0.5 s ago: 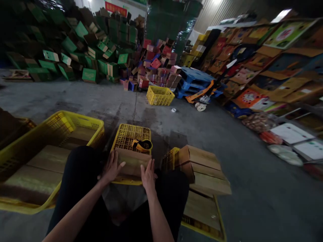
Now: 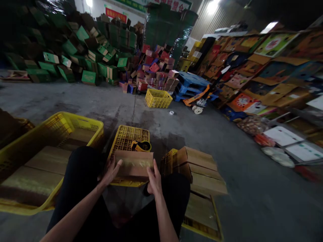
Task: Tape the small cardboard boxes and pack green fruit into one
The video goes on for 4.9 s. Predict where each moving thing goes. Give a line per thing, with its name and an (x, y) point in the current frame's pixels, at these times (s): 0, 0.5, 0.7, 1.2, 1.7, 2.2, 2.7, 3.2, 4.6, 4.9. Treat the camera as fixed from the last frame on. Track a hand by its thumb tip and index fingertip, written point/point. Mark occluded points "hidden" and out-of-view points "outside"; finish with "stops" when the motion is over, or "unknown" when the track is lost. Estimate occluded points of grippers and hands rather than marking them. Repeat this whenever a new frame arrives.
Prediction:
small brown cardboard box: (134, 165) (139, 161) (135, 158) (132, 158) stops
left hand: (120, 160)/(115, 155) (122, 161)/(124, 153) (116, 159)/(120, 148) (121, 171)/(124, 152) (141, 179)/(143, 159) (132, 180)/(137, 161) (126, 176)/(127, 159) (127, 166)/(131, 156) (121, 166)/(122, 153) (120, 168)/(122, 155)
right hand: (148, 167)/(153, 160) (126, 165)/(137, 151) (122, 161)/(126, 148) (133, 160)/(134, 149) (144, 159)/(143, 150) (139, 162)/(140, 152) (130, 172)/(133, 158) (132, 161)/(134, 150) (126, 167)/(126, 156) (121, 154)/(119, 147)

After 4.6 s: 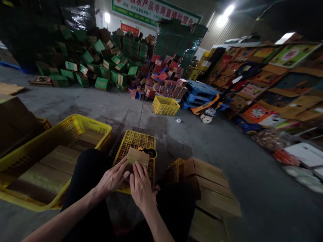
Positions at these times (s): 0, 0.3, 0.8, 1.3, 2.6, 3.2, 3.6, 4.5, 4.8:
left hand: (127, 173)/(129, 160) (126, 175)/(128, 162) (125, 177)/(128, 164) (130, 174)/(133, 164) (139, 183)/(141, 166) (128, 185)/(130, 166) (126, 179)/(130, 165) (124, 179)/(128, 167) (125, 178)/(129, 168)
right hand: (132, 175)/(132, 163) (128, 161)/(127, 153) (127, 163)/(125, 157) (138, 182)/(139, 170) (144, 172)/(146, 162) (142, 174)/(144, 162) (132, 169)/(132, 159) (127, 161)/(126, 153) (128, 166)/(125, 158)

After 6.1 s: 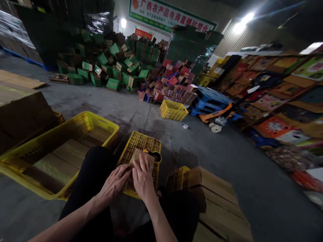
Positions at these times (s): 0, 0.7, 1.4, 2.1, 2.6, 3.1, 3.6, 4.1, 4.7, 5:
small brown cardboard box: (141, 166) (141, 166) (143, 167) (142, 170) (134, 169) (133, 168) (138, 175) (139, 175) (141, 175) (142, 176)
left hand: (126, 179)/(133, 170) (124, 177)/(134, 169) (134, 173)/(140, 160) (137, 175)/(141, 162) (129, 169)/(131, 158) unknown
right hand: (134, 169)/(133, 159) (141, 177)/(138, 166) (140, 177)/(139, 166) (149, 177)/(152, 165) (146, 179)/(141, 176) (147, 178)/(148, 174) (150, 182)/(158, 178) (140, 179)/(144, 172) (146, 181)/(152, 175) (134, 176)/(138, 168)

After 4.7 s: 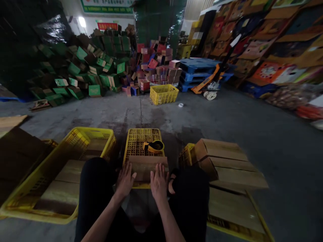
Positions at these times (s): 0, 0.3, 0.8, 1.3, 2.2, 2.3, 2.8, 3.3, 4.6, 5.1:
left hand: (135, 173)/(132, 163) (130, 171)/(130, 163) (128, 169)/(129, 165) (126, 166)/(124, 160) (152, 177)/(156, 168) (150, 177)/(153, 167) (128, 171)/(127, 162) (122, 165)/(126, 162) (133, 170)/(125, 161) (130, 168)/(126, 161)
right hand: (152, 172)/(157, 164) (139, 172)/(141, 163) (147, 173)/(149, 163) (160, 168)/(161, 160) (154, 175)/(155, 167) (154, 175)/(155, 167) (151, 174)/(154, 167) (130, 169)/(131, 161) (160, 178)/(160, 170) (160, 177)/(159, 172)

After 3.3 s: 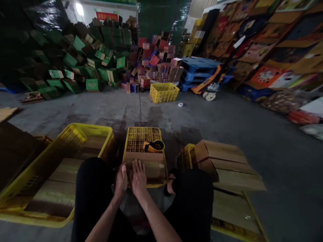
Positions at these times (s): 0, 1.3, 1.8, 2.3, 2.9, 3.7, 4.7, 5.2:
small brown cardboard box: (144, 165) (144, 169) (144, 169) (145, 168) (144, 169) (152, 166) (136, 162) (137, 161)
left hand: (123, 166)/(127, 162) (134, 171)/(126, 162) (131, 169)/(127, 161) (121, 162)/(124, 159) (128, 166)/(123, 161) (136, 167)/(136, 159) (141, 171)/(146, 160) (142, 167)/(146, 157)
right hand: (131, 170)/(132, 162) (162, 180)/(162, 171) (162, 179)/(161, 174) (127, 177)/(125, 165) (165, 176)/(164, 170) (149, 176)/(150, 165) (147, 176)/(141, 169) (150, 170)/(144, 164)

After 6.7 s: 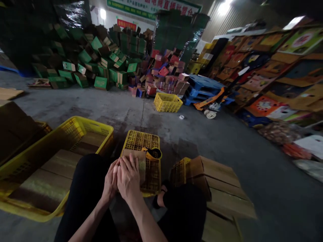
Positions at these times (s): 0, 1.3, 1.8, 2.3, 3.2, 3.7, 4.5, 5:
left hand: (117, 166)/(120, 158) (144, 178)/(147, 165) (141, 174)/(147, 163) (142, 177)/(148, 166) (129, 171)/(126, 156) (130, 172)/(127, 157) (127, 172)/(124, 157) (125, 172)/(123, 160)
right hand: (120, 167)/(119, 157) (149, 176)/(146, 168) (149, 169)/(146, 161) (148, 185)/(145, 176) (146, 170)/(147, 161) (141, 171)/(145, 158) (142, 180)/(143, 167) (144, 181)/(147, 167)

